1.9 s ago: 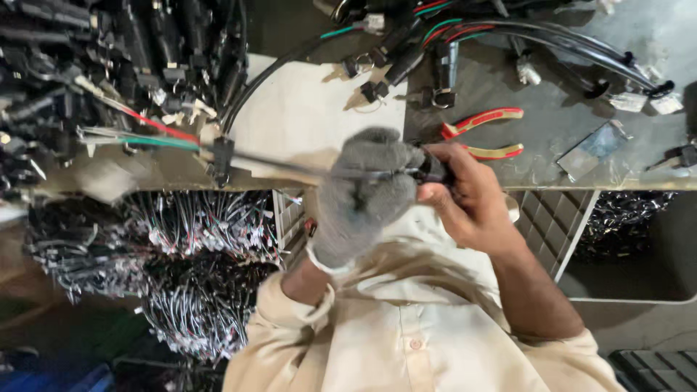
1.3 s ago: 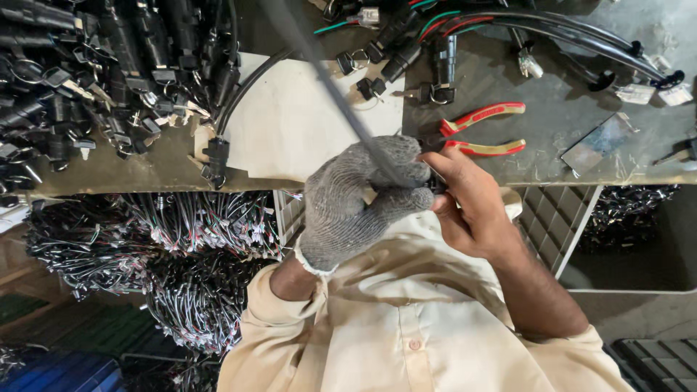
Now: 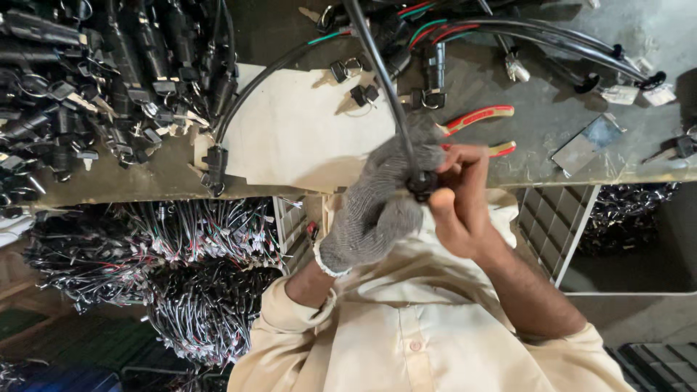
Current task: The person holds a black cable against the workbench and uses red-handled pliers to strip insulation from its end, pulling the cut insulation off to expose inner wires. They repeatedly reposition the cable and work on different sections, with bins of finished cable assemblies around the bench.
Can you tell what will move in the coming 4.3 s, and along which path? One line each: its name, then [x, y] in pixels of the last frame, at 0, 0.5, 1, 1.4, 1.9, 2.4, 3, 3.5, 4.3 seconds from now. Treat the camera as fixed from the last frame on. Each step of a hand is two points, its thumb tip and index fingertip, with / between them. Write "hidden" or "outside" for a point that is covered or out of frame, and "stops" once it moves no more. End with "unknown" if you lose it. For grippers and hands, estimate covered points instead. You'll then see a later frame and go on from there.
red-handled pliers: [457, 128] [461, 133] [439, 183] [438, 182] [440, 192] [440, 195] [430, 191] [448, 137] [448, 137]
black ignition switch cable: [392, 100] [458, 117] [508, 141] [462, 114] [452, 119] [477, 114] [475, 118] hidden hidden
black ignition switch cable: [495, 21] [495, 21] [495, 21] [495, 21] hidden hidden hidden hidden [500, 125]
left hand: [406, 197]/[415, 162] [391, 188]/[398, 162] [397, 231]/[402, 183] [400, 222]/[385, 170] [389, 202]/[383, 164] [416, 236]/[410, 165] [398, 207]/[389, 162] [219, 84]/[139, 19] [439, 228]/[433, 199]
right hand: [422, 210]/[432, 167] [451, 163]/[479, 121] [419, 178]/[440, 162] [420, 190]/[434, 163] [426, 195]/[446, 182] [404, 190]/[426, 170] [417, 192]/[425, 168] [490, 54]/[498, 19] [490, 167]/[448, 171]

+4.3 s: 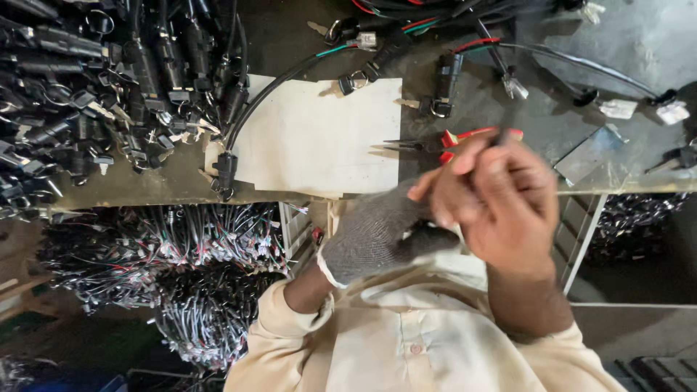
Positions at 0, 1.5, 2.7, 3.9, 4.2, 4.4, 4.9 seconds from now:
black ignition switch cable: [501, 136] [547, 279] [305, 184] [310, 184] [303, 183] [298, 185] [371, 98]
left hand: [441, 235]/[435, 207] [498, 295]/[507, 289] [424, 211]/[409, 184] [413, 208]/[387, 169] [428, 223]/[435, 192] [420, 246]/[433, 215] [411, 193]/[419, 162]
right hand: [489, 177]/[449, 180] [674, 289]/[652, 284] [429, 200]/[426, 167] [423, 199]/[418, 194] [425, 206]/[413, 194] [419, 231]/[394, 213] [431, 187]/[440, 158]

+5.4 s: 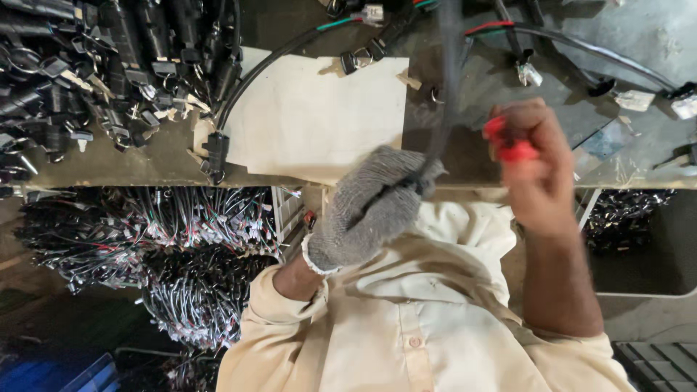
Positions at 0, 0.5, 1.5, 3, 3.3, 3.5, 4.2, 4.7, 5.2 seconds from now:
red-handled pliers: [510, 139] [448, 180] [448, 193] [462, 129] stops
black ignition switch cable: [448, 103] [506, 115] [490, 108] hidden hidden hidden hidden hidden hidden
black ignition switch cable: hidden hidden hidden hidden hidden hidden [393, 237] [365, 226] [371, 187]
black ignition switch cable with loose cap: hidden hidden hidden hidden hidden [478, 128] [509, 135] stops
left hand: [402, 198]/[419, 168] [405, 247]/[413, 174] [399, 199]/[398, 157] [164, 27]/outside [356, 128]/[323, 69] [402, 157]/[364, 86] [423, 207]/[447, 179] [300, 220]/[337, 212] [391, 217]/[414, 186]
right hand: [458, 166]/[475, 133] [412, 174]/[454, 163] [428, 190]/[449, 172] [474, 73]/[495, 38] [548, 9]/[530, 4] [511, 89]/[479, 93] [394, 292]/[372, 291] [388, 246]/[405, 253] [434, 228]/[434, 213]

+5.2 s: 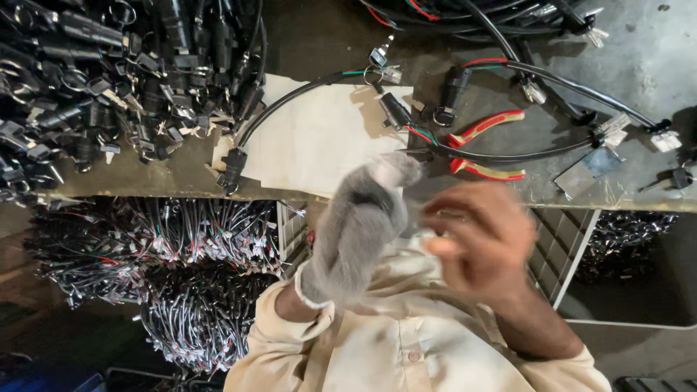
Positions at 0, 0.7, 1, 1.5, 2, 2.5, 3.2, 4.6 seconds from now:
black ignition switch cable: [376, 201] [536, 275] [420, 221] [317, 205] [337, 164] [338, 159] [327, 162] [377, 93]
left hand: [393, 229]/[415, 202] [468, 309]/[473, 299] [426, 228]/[423, 210] [425, 225]/[406, 193] [434, 205]/[413, 176] [442, 211]/[446, 175] [431, 222]/[438, 193] [370, 197]/[377, 180]
right hand: [434, 244]/[435, 230] outside/[679, 195] [427, 219]/[409, 183] [438, 210]/[434, 182] [437, 202]/[438, 172] [444, 204]/[431, 201] [438, 224]/[419, 186] [474, 114]/[522, 21]

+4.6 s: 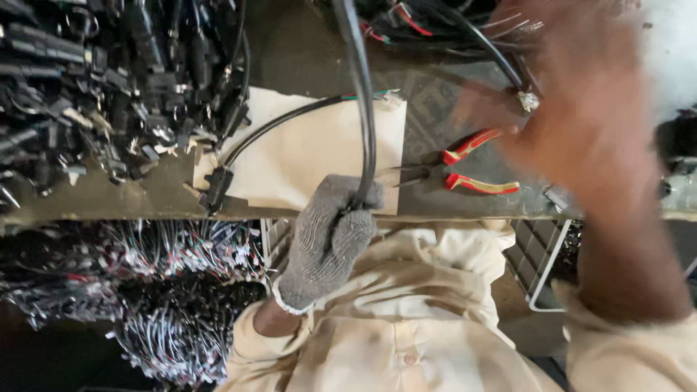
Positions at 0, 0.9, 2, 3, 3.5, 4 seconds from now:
red-handled pliers: [452, 169] [441, 208] [438, 206] [433, 174] [458, 140] [458, 140]
black ignition switch cable: [366, 109] [495, 149] [485, 128] [452, 96] [267, 87] hidden
left hand: [363, 215]/[368, 197] [408, 237]/[412, 177] [397, 210]/[397, 170] [389, 193]/[368, 138] [247, 162]/[231, 152] outside
right hand: [464, 130]/[511, 39] [408, 206]/[444, 191] [430, 209]/[440, 188] [431, 176]/[439, 147] [464, 117]/[512, 73] [487, 4]/outside

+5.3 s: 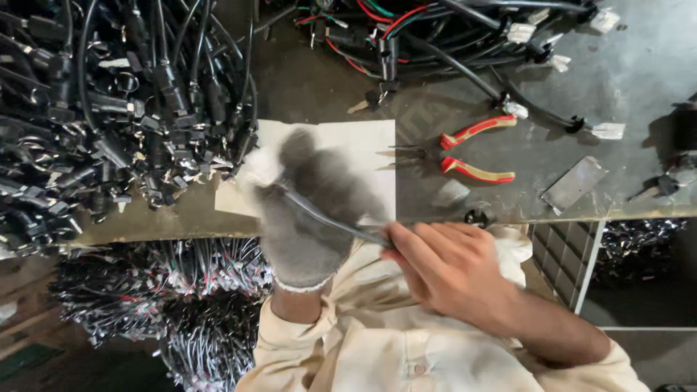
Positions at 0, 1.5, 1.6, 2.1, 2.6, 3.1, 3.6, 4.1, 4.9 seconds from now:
red-handled pliers: [449, 152] [449, 152] [449, 152] [449, 152] [449, 152] [449, 152] [449, 152] [531, 162] [439, 204]
black ignition switch cable: [354, 231] [322, 201] [335, 201] [334, 162] [393, 128] [340, 233] [384, 120] [481, 124] [434, 137]
left hand: [296, 196]/[341, 161] [414, 201]/[387, 176] [420, 221]/[410, 189] [426, 221]/[408, 196] [416, 205]/[401, 157] [415, 287]/[429, 262] [394, 195]/[402, 166] [414, 224]/[423, 195] [413, 236]/[395, 180]
right hand: [401, 252]/[403, 231] [440, 200]/[445, 173] [434, 199]/[443, 169] [438, 216]/[427, 183] [433, 213]/[422, 212] [436, 274]/[398, 246] [405, 239]/[423, 174] [460, 183]/[467, 164] [436, 218]/[437, 179]

